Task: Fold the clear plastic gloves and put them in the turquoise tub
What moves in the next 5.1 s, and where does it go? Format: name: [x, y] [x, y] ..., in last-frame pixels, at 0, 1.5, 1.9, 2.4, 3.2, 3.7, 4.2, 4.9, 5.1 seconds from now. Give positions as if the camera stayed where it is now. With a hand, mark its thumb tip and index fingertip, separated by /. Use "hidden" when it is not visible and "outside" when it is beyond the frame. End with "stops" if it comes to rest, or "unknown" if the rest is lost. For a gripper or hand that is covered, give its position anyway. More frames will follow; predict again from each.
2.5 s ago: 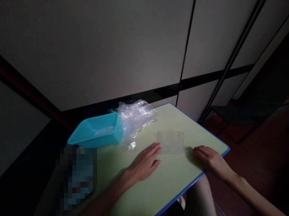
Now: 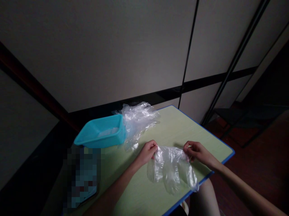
clear plastic glove: [172, 167] [167, 155] [167, 155] [166, 155] [166, 154] [169, 154] [168, 154] [169, 154] [167, 155]
left hand: [159, 145]/[157, 150] [143, 149]/[147, 150] [149, 156]/[155, 150] [161, 156]/[160, 141] [171, 166]/[161, 144] stops
right hand: [182, 149]/[185, 152] [170, 153]/[164, 139] [170, 155]/[165, 139] [169, 148]/[166, 135] [167, 152]/[164, 139] [174, 146]/[173, 134] [158, 153]/[157, 140] [173, 145]/[174, 134] [165, 146]/[167, 134]

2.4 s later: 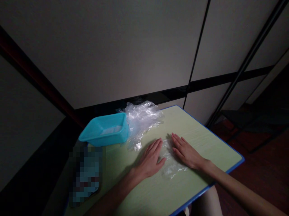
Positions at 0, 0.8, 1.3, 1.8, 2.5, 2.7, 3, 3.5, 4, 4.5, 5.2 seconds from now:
clear plastic glove: [169, 157] [169, 156] [172, 156] [171, 155] [172, 156] [170, 156] [173, 148] [169, 156] [170, 156] [168, 156] [167, 157]
left hand: [164, 158]/[163, 142] [174, 169]/[164, 145] stops
right hand: [173, 149]/[170, 136] [170, 153]/[167, 140] [178, 148]/[177, 135] [161, 154]/[160, 141] [177, 147]/[178, 135] [169, 147]/[171, 135] [157, 156]/[158, 142] [171, 153]/[171, 138] [173, 155]/[171, 139] [171, 160]/[169, 142] [171, 160]/[169, 142]

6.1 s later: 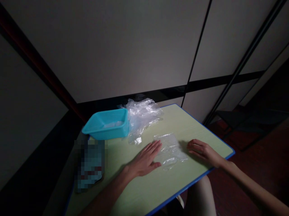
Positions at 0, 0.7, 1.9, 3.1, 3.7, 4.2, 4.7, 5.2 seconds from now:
clear plastic glove: [171, 151] [170, 151] [167, 150] [165, 140] stops
left hand: [162, 165]/[163, 145] [157, 151]/[158, 144] [154, 148]/[156, 144] [154, 146]/[154, 139] [154, 147]/[153, 139] [152, 146]/[151, 138] [156, 144]/[157, 137] [179, 148]/[169, 133]
right hand: [190, 152]/[186, 151] [191, 161]/[189, 162] [185, 153]/[179, 152] [175, 137]/[175, 136] [176, 137]/[174, 133] [177, 137]/[175, 133] [169, 144]/[167, 133] [169, 144]/[166, 134]

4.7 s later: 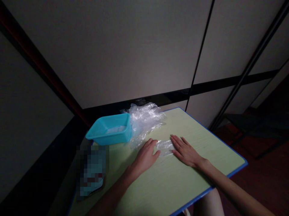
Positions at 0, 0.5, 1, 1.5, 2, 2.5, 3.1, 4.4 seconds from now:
clear plastic glove: [167, 148] [167, 147] [168, 148] [166, 147] [165, 147] [169, 148] [166, 157] [166, 154]
left hand: [158, 151]/[160, 143] [183, 156]/[173, 139] [171, 156]/[163, 141] [166, 157]/[161, 142] [160, 156]/[154, 141] [152, 149]/[152, 140] [153, 153]/[155, 141] [173, 196]/[178, 168]

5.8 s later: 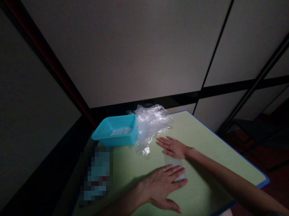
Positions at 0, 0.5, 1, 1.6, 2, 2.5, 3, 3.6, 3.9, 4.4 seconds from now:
left hand: outside/[189, 181] [182, 213]/[189, 181] [183, 214]/[189, 182] [182, 214]/[190, 181] outside/[190, 181] outside/[193, 186] outside/[194, 194] [179, 193]/[181, 191] [167, 177]/[168, 180] [167, 178]/[168, 180]
right hand: [164, 153]/[156, 143] [163, 140]/[162, 133] [172, 150]/[169, 138] [171, 149]/[171, 135] stops

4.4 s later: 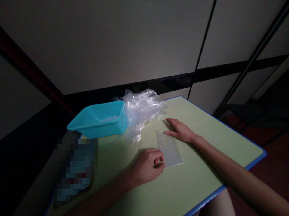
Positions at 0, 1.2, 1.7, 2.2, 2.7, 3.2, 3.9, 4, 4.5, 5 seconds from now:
left hand: [160, 164]/[161, 166] [160, 168]/[170, 169] [158, 160]/[172, 155] [159, 161]/[171, 155] [159, 160]/[171, 155] [159, 161]/[171, 155] [159, 161]/[170, 155] [159, 161]/[170, 155] [159, 160]/[170, 153] [158, 160]/[170, 150]
right hand: [165, 133]/[164, 120] [169, 129]/[165, 122] [185, 178]/[174, 172] [182, 188]/[169, 170] [181, 187]/[168, 168] [181, 186]/[168, 165] [180, 185]/[168, 166] [180, 185]/[167, 167] [180, 187]/[166, 167] [179, 187]/[165, 170]

